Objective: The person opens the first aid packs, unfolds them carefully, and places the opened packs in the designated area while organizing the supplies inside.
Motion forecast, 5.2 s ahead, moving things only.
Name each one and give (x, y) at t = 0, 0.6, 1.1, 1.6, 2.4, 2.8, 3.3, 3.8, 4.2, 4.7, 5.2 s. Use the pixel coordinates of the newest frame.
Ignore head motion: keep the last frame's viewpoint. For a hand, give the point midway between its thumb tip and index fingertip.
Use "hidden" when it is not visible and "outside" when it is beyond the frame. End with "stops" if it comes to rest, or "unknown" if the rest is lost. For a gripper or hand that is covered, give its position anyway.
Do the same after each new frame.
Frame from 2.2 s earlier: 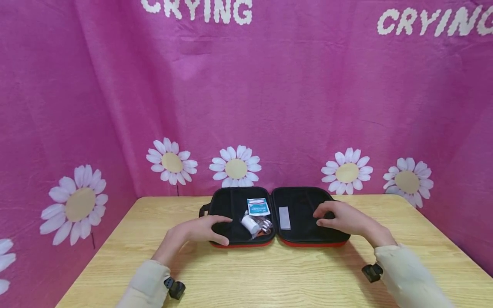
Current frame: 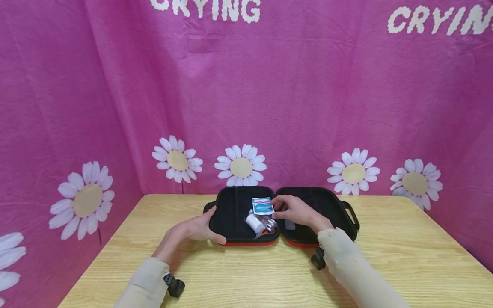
teal and white sachet: (263, 206) (262, 205) (269, 200) (285, 194) (313, 195) (326, 197) (332, 204) (323, 207) (315, 207) (310, 206) (309, 206)
right hand: (273, 208) (272, 209) (280, 201) (296, 196) (324, 198) (336, 200) (341, 205) (332, 209) (326, 212) (322, 210) (323, 205)

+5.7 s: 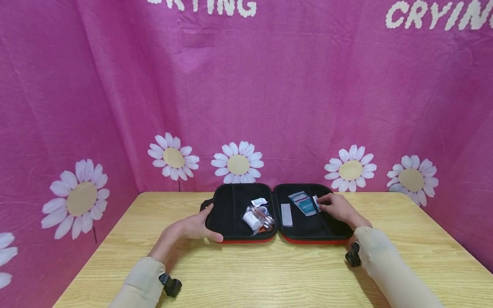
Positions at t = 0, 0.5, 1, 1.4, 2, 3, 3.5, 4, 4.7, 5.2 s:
small white and blue wipe packet: (317, 202) (322, 198) (321, 205) (317, 206) (305, 209) (317, 222) (315, 225) (308, 226) stops
right hand: (317, 201) (327, 194) (325, 203) (318, 206) (314, 204) (323, 217) (321, 213) (315, 211) (310, 200) (296, 198)

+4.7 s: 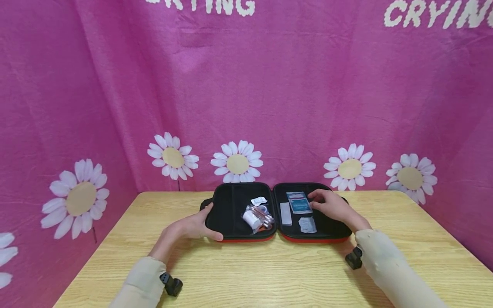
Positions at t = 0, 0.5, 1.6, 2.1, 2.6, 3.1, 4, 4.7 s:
small white and blue wipe packet: (259, 201) (259, 201) (259, 201) (258, 202) (257, 200) (270, 193) (300, 191) (319, 205)
right hand: (309, 199) (295, 197) (271, 196) (265, 199) (265, 200) (278, 190) (305, 187) (323, 197)

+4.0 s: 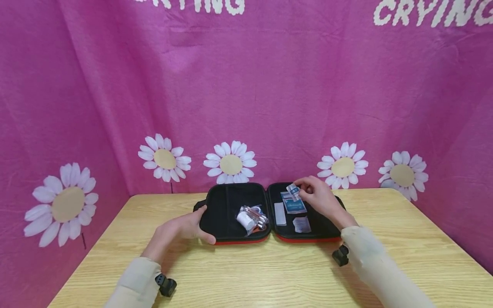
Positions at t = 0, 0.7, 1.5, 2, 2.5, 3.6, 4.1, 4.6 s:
small white and blue wipe packet: (293, 191) (312, 204) (324, 219) (313, 224) (311, 223) (311, 228) stops
right hand: (298, 186) (316, 196) (326, 214) (318, 220) (317, 219) (317, 222) (317, 213) (303, 205)

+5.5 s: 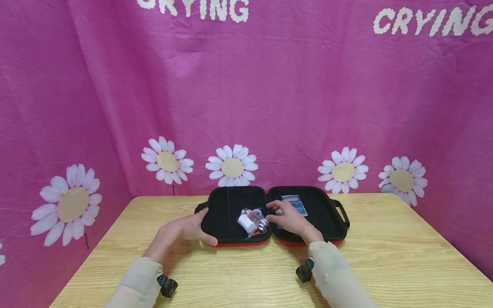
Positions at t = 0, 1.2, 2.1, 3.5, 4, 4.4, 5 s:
wrapped white gauze roll: (246, 223) (246, 223) (246, 222) (217, 221) (224, 225) (227, 228) (230, 223)
left hand: (217, 221) (242, 209) (250, 219) (223, 218) (232, 223) (233, 226) (235, 220)

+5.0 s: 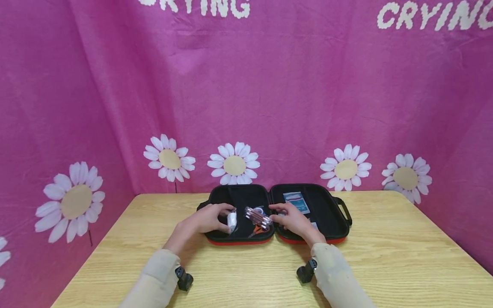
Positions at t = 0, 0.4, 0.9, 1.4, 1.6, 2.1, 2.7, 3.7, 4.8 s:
wrapped white gauze roll: (232, 221) (234, 219) (238, 219) (245, 222) (242, 223) (243, 224) (249, 225) stops
left hand: (237, 218) (238, 219) (234, 216) (236, 224) (236, 217) (244, 219) (244, 216) (259, 211) (263, 214)

